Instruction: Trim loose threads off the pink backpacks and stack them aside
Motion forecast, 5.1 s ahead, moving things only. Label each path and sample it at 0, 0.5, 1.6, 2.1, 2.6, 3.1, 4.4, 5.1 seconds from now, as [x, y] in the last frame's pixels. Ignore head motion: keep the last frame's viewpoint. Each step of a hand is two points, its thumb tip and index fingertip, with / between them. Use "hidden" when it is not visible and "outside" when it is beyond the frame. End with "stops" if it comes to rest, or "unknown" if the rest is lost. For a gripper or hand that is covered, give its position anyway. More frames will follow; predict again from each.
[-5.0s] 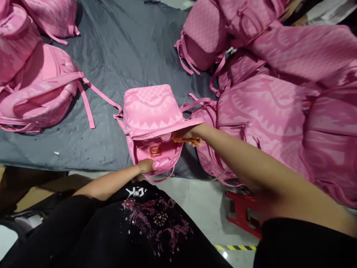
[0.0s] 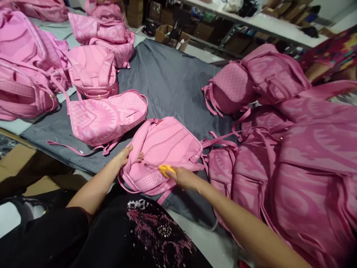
yellow-handled tool with metal tip: [167, 171] [186, 146] [211, 189] [157, 204] [160, 194] [170, 192] [156, 204] [160, 217]
pink patterned backpack: [162, 155] [160, 153] [162, 151] [161, 153] [156, 151] [164, 146] [172, 145] [168, 151]
left hand: [133, 145]/[142, 152] [150, 158]/[149, 146] [167, 173]/[169, 167] [145, 152]/[145, 147] [138, 148]/[145, 147] [145, 142]/[148, 142] [151, 174]/[166, 167] unknown
right hand: [171, 158]/[173, 161] [182, 151]/[187, 155] [207, 192]/[210, 194] [157, 207]/[161, 210] [156, 197]/[163, 198] [165, 196]/[169, 198] [151, 207]/[151, 211] [157, 220]/[156, 217]

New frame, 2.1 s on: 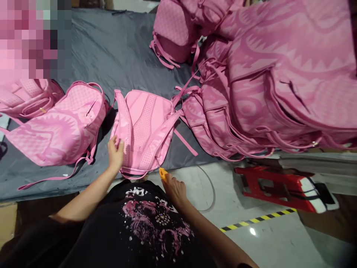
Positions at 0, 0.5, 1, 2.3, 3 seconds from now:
yellow-handled tool with metal tip: [163, 175] [162, 166] [169, 159] [163, 175] [170, 182]
pink patterned backpack: [144, 132] [141, 133] [145, 125] [150, 119] [149, 127]
left hand: [128, 140]/[126, 136] [122, 140]/[129, 135] [124, 131]/[128, 129] [146, 155]/[155, 142] unknown
right hand: [164, 177]/[169, 177] [160, 170]/[166, 167] [167, 164]/[171, 164] [159, 180]/[161, 183] [169, 187]/[167, 185]

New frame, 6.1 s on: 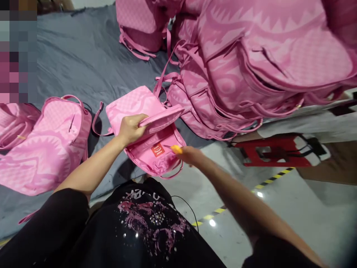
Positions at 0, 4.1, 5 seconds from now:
yellow-handled tool with metal tip: [177, 150] [161, 146] [123, 127]
pink patterned backpack: [145, 130] [219, 17] [219, 17]
pink patterned backpack: [45, 149] [45, 149] [104, 143]
left hand: [145, 125]/[148, 124] [80, 146]/[85, 145] [86, 156]/[95, 153]
right hand: [169, 160]/[178, 162] [155, 150]/[163, 147] [116, 128]/[127, 126]

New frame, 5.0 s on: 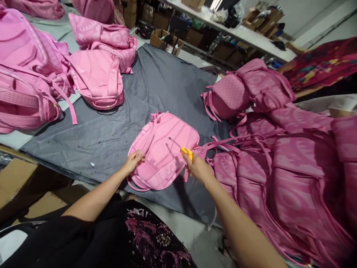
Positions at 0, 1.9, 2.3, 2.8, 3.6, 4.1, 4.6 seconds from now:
yellow-handled tool with metal tip: [187, 153] [215, 142] [212, 186] [210, 190] [227, 188] [170, 202] [164, 193]
left hand: [142, 148]/[144, 149] [171, 184]/[170, 166] [168, 183]/[175, 172] [169, 180]/[176, 172] [173, 180]/[175, 170] [142, 152]/[144, 153] [149, 154]/[154, 157]
right hand: [185, 151]/[188, 154] [205, 151]/[210, 154] [214, 185]/[217, 186] [209, 192]/[210, 194] [215, 193]/[218, 192] [170, 210]/[172, 212] [166, 205]/[166, 197]

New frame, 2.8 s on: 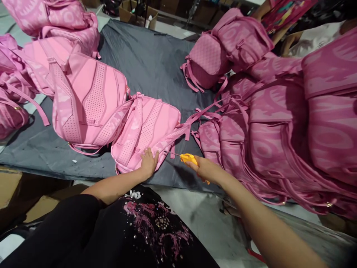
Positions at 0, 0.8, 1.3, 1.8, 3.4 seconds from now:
yellow-handled tool with metal tip: [189, 159] [203, 154] [155, 181] [148, 173] [155, 202]
left hand: [153, 160]/[159, 152] [155, 159]/[156, 149] [120, 140]/[122, 141] [128, 140]/[134, 142] [127, 130]/[142, 137]
right hand: [186, 161]/[190, 163] [191, 160]/[196, 160] [155, 187]/[159, 188] [150, 184]/[151, 176] [151, 202]/[154, 199]

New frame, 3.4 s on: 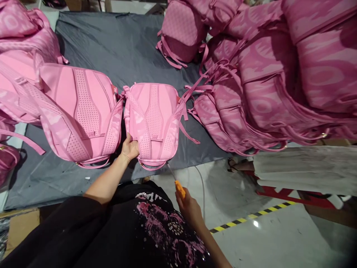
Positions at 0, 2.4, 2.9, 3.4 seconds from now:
yellow-handled tool with metal tip: [180, 189] hidden hidden [188, 165]
pink patterned backpack: [152, 123] [185, 132] [170, 136] [173, 133]
left hand: [129, 132]/[146, 134] [182, 131]/[179, 132] [186, 123]/[174, 132] [181, 114]/[172, 124]

